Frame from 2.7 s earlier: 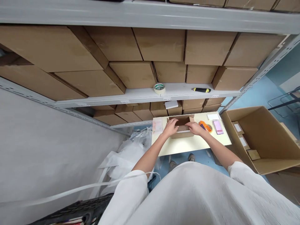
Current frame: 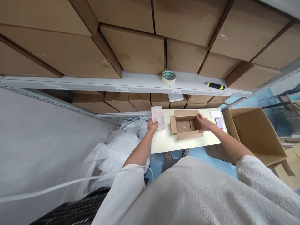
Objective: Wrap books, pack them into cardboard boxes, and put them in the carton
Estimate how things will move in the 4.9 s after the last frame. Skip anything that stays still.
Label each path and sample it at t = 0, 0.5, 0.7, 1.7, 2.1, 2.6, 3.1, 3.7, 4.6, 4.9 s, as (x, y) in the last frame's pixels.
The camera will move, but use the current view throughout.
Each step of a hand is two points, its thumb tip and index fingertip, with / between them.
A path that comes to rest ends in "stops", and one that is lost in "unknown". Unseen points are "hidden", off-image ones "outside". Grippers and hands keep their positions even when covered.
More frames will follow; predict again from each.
book wrapped in white foam: (158, 117) (188, 110) (191, 121) (191, 127) (191, 127) (191, 127) hidden hidden hidden hidden
orange and blue tape dispenser: (218, 127) (218, 127) (218, 127) (218, 127) (218, 127) (218, 127) (218, 127) (212, 125) (213, 121) (216, 114)
left hand: (158, 122)/(154, 117) (177, 114)/(176, 110) (183, 122)/(184, 118) (170, 124)/(171, 122) (175, 138)/(177, 124) (180, 129)/(177, 124) (179, 127)/(181, 123) (183, 132)/(184, 123) stops
right hand: (198, 133)/(195, 115) (198, 133)/(195, 115) (197, 133)/(197, 114) (208, 117)/(205, 116) (199, 122)/(200, 114) (201, 122)/(199, 114) (200, 121)/(199, 120) (209, 127)/(208, 126) (209, 125)/(208, 123) (212, 117)/(209, 117)

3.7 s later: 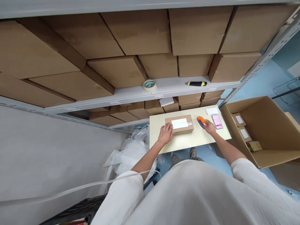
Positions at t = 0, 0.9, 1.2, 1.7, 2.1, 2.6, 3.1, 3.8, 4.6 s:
orange and blue tape dispenser: (202, 122) (206, 117) (198, 111) (176, 120) (178, 119) (178, 121) (180, 121) (178, 121) (176, 120)
left hand: (173, 132)/(174, 124) (174, 132)/(174, 124) (174, 131)/(174, 124) (173, 132)/(173, 125) (173, 132)/(173, 125) (173, 132)/(173, 124) (173, 120)/(172, 118) (177, 121)/(173, 118) (162, 123)/(156, 121)
right hand: (203, 125)/(203, 124) (204, 123)/(203, 121) (200, 114)/(198, 114) (187, 119)/(184, 117) (188, 120)/(188, 118) (190, 125)/(188, 119) (190, 125)/(188, 119) (189, 126)/(186, 119) (190, 124)/(189, 118)

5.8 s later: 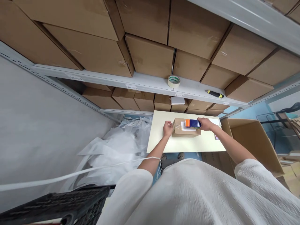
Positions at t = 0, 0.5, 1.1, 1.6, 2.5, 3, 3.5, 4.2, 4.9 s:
orange and blue tape dispenser: (193, 124) (192, 124) (198, 124) (211, 127) (204, 127) (204, 127) (212, 126) (192, 88) (193, 86)
left hand: (173, 125)/(171, 122) (179, 131)/(180, 121) (179, 131)/(179, 120) (179, 131)/(179, 120) (179, 131)/(179, 119) (179, 131)/(179, 119) (179, 131)/(179, 119) (179, 132)/(180, 121) (180, 131)/(183, 122)
right hand: (198, 127)/(198, 123) (199, 128)/(197, 124) (206, 129)/(202, 124) (219, 131)/(215, 127) (208, 131)/(205, 127) (208, 131)/(205, 128) (212, 125)/(213, 127) (197, 92)/(195, 88) (204, 119)/(202, 116)

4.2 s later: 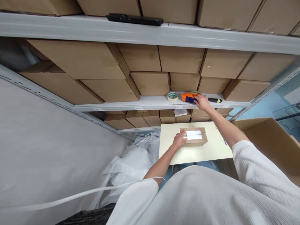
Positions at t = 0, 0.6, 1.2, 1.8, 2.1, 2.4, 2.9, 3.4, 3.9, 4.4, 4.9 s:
white shipping label: (221, 125) (221, 125) (221, 125) (221, 125) (221, 125) (221, 121) (223, 121) (223, 121) (222, 121) (214, 119) (216, 121)
left hand: (186, 141)/(185, 130) (186, 140)/(188, 130) (214, 134)/(216, 130) (219, 134)/(219, 131) (218, 132)/(218, 129) (221, 128)/(221, 125) (223, 124)/(222, 121) (222, 124)/(221, 121) (216, 123)/(217, 121) (209, 120)/(211, 119) (212, 121)/(213, 116)
right hand: (195, 101)/(193, 98) (207, 125)/(205, 122) (229, 129)/(226, 129) (226, 129)/(225, 127) (225, 128)/(224, 127) (228, 123)/(226, 122) (226, 122)/(224, 121) (225, 121)/(225, 121) (231, 122)/(226, 122) (232, 125)/(228, 124) (225, 125)/(223, 124)

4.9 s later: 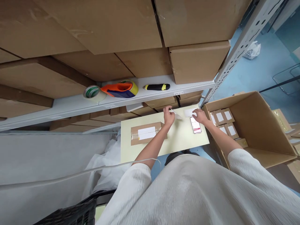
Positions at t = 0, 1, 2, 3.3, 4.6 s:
white shipping label: (177, 114) (146, 130) (144, 136) (149, 133) (152, 133)
left hand: (172, 114)/(172, 108) (137, 132)/(134, 129) (142, 140)/(142, 134) (146, 138)/(150, 129) (149, 145)/(139, 126)
right hand: (193, 116)/(192, 113) (150, 129)/(156, 126) (145, 136)/(145, 130) (149, 138)/(152, 129) (157, 146)/(163, 128)

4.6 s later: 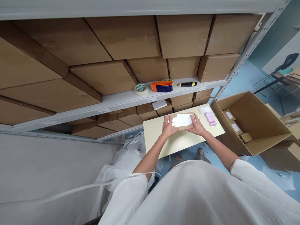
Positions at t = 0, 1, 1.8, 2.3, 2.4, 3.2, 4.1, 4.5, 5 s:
small cardboard box: (181, 122) (253, 116) (246, 123) (229, 118) (226, 118) (221, 114) (227, 115) stops
white shipping label: (182, 120) (256, 116) (248, 122) (230, 117) (227, 117) (222, 114) (229, 115) stops
left hand: (181, 130)/(170, 116) (245, 115)/(247, 106) (240, 116)/(242, 110) (225, 112)/(226, 107) (223, 112)/(224, 108) (221, 117)/(221, 116) (232, 113)/(235, 112) (227, 121)/(228, 119) (195, 135)/(195, 130)
right hand: (187, 130)/(191, 115) (257, 122)/(268, 115) (251, 126)/(259, 126) (232, 121)/(236, 120) (229, 121)/(233, 120) unknown

